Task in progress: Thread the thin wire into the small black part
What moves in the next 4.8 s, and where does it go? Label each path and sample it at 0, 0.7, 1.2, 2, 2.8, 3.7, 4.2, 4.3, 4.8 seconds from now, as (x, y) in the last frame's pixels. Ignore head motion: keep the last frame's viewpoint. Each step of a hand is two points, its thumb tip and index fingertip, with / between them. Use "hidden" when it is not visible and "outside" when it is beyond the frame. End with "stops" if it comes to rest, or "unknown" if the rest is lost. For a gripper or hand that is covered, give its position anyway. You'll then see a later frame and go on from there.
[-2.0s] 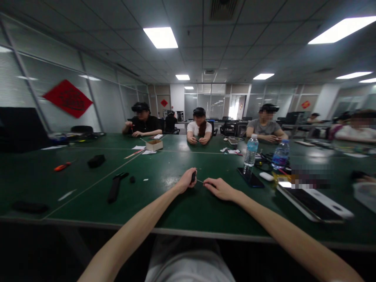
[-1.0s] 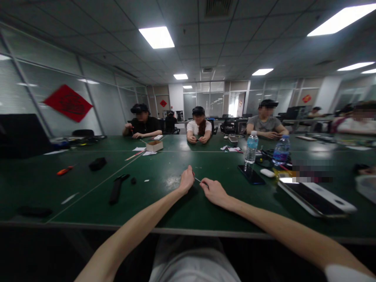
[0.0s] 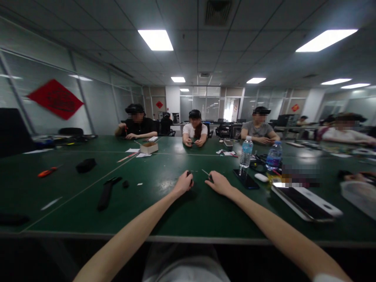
small screwdriver: (209, 175) (215, 177) (212, 174) (212, 176) (212, 177) (208, 180) (208, 175) (213, 170) (203, 184)
black plastic device body: (190, 178) (191, 176) (194, 178) (200, 182) (200, 182) (194, 178) (190, 176) (190, 175) (191, 179)
small black cover piece: (207, 180) (216, 180) (207, 179) (204, 179) hidden hidden hidden hidden hidden
left hand: (193, 175)/(194, 178) (195, 178)/(195, 176) (197, 181)/(197, 179) (204, 188)/(205, 181) (205, 186)/(206, 180) (200, 178)/(198, 180) (197, 173)/(195, 177) (196, 172)/(195, 176) (191, 168)/(195, 179)
right hand: (208, 181)/(211, 179) (216, 184)/(217, 182) (210, 182)/(209, 181) (206, 183)/(207, 181) (205, 183)/(209, 183) (205, 184)/(207, 184) (209, 179)/(208, 176) (211, 175)/(209, 173) (206, 187)/(201, 185)

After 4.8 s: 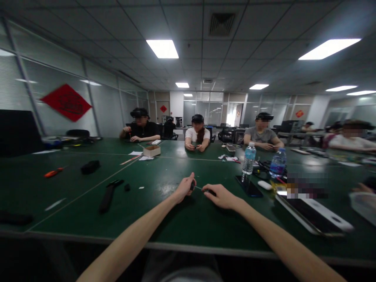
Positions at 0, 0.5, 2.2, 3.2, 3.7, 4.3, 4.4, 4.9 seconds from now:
small screwdriver: (204, 190) (203, 192) (200, 193) (222, 183) (216, 179) (214, 181) (214, 182) (213, 185)
black plastic device body: (193, 185) (192, 186) (191, 185) (192, 184) (198, 185) (200, 187) stops
left hand: (193, 173)/(196, 184) (194, 175)/(194, 187) (189, 173)/(194, 186) (192, 176)/(194, 186) (203, 187)/(203, 185) (205, 192)/(205, 188) stops
right hand: (207, 194)/(202, 192) (208, 196)/(201, 192) (201, 195)/(198, 196) (220, 191)/(224, 188) (215, 189)/(215, 186) (209, 190)/(213, 187) stops

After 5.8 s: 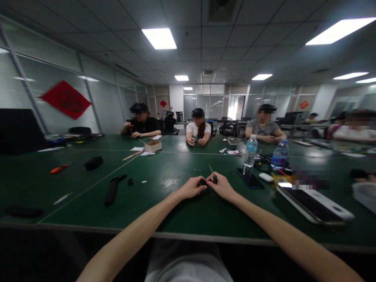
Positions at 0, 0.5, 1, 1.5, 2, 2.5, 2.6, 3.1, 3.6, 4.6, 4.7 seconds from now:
small screwdriver: (214, 176) (214, 176) (212, 176) (214, 177) (215, 176) (215, 176) (215, 176) (219, 172) (212, 183) (206, 186) (208, 186)
left hand: (206, 187)/(207, 183) (207, 187)/(207, 184) (207, 189)/(207, 185) (208, 189)/(208, 188) (207, 188)/(206, 189) (207, 185)/(205, 189) (207, 185)/(205, 189) (203, 175)/(204, 185) (202, 175)/(202, 184) (203, 179)/(200, 186) (204, 180)/(200, 187)
right hand: (210, 182)/(213, 182) (208, 183)/(212, 182) (209, 185)/(211, 182) (210, 185)/(212, 183) (209, 184)/(213, 182) (208, 183)/(213, 181) (208, 183)/(213, 181) (210, 178)/(215, 178) (208, 186)/(210, 187) (206, 187)/(205, 189) (206, 188)/(206, 189)

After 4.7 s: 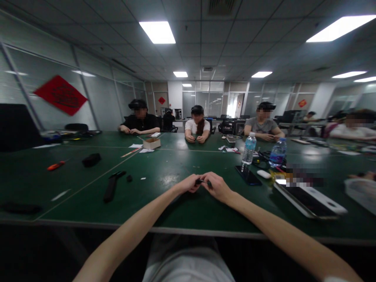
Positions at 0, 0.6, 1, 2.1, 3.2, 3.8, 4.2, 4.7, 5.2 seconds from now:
small screwdriver: (207, 183) (210, 177) (214, 173) (212, 173) (209, 181) (203, 180) (212, 173) (220, 166) (221, 170)
black plastic device body: (199, 181) (203, 176) (205, 175) (197, 176) (198, 174) (195, 173) stops
left hand: (203, 176)/(199, 184) (197, 167)/(199, 181) (207, 180)/(204, 177) (200, 170)/(200, 170) (200, 172)/(202, 175) (195, 168)/(198, 172) (198, 170)/(199, 174) (197, 174)/(198, 173) (196, 175)/(198, 173)
right hand: (205, 184)/(205, 185) (205, 182)/(209, 180) (207, 180)/(211, 177) (208, 178)/(212, 178) (211, 184)/(207, 185) (204, 180)/(203, 185) unknown

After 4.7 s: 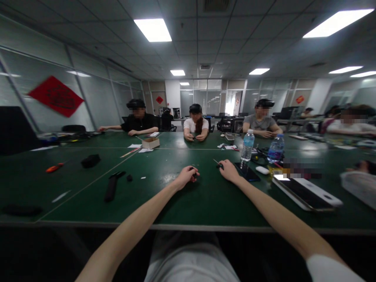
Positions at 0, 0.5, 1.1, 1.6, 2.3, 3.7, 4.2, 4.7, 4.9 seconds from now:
small screwdriver: (220, 164) (220, 168) (222, 169) (206, 172) (207, 172) (208, 172) (208, 175) (206, 177) (205, 176)
small black cover piece: (218, 167) hidden hidden (203, 174) hidden hidden hidden hidden hidden
left hand: (196, 172)/(198, 171) (196, 173)/(197, 170) (197, 175)/(198, 172) (199, 177)/(201, 175) (201, 181)/(203, 173) (197, 167)/(199, 165) (197, 167)/(199, 165) (199, 169)/(201, 170) (197, 167)/(199, 169)
right hand: (220, 168)/(219, 165) (221, 171)/(220, 168) (222, 173)/(222, 171) (207, 176)/(204, 173) (206, 176)/(205, 173) (208, 174)/(207, 174) (209, 176)/(206, 177) (208, 178)/(207, 182) (206, 176)/(206, 182)

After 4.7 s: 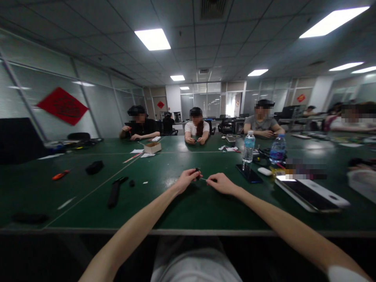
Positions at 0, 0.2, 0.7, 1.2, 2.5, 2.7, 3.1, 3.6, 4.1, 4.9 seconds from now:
small screwdriver: (207, 180) (206, 180) (224, 161) (226, 171) (209, 173) (211, 172) (211, 174) (213, 174) (212, 174) (213, 172)
black plastic device body: (197, 172) (195, 172) (197, 175) (197, 177) (201, 177) stops
small black cover piece: hidden hidden (218, 179) (218, 179) (203, 177) (204, 177) (203, 176) hidden hidden hidden
left hand: (200, 173)/(201, 173) (198, 170)/(200, 172) (200, 172)/(201, 175) (201, 173)/(201, 176) (205, 179)/(206, 177) (205, 180)/(206, 178) (205, 182)/(207, 177) (206, 184)/(209, 178) (207, 185)/(209, 180) (204, 178)/(205, 174)
right hand: (209, 181)/(208, 185) (207, 179)/(207, 186) (224, 162)/(222, 167) (221, 176)/(226, 175) (207, 180)/(207, 175) (207, 180)/(208, 175) (207, 179)/(207, 176) (207, 180)/(208, 178) (207, 181)/(209, 179) (209, 177)/(209, 175)

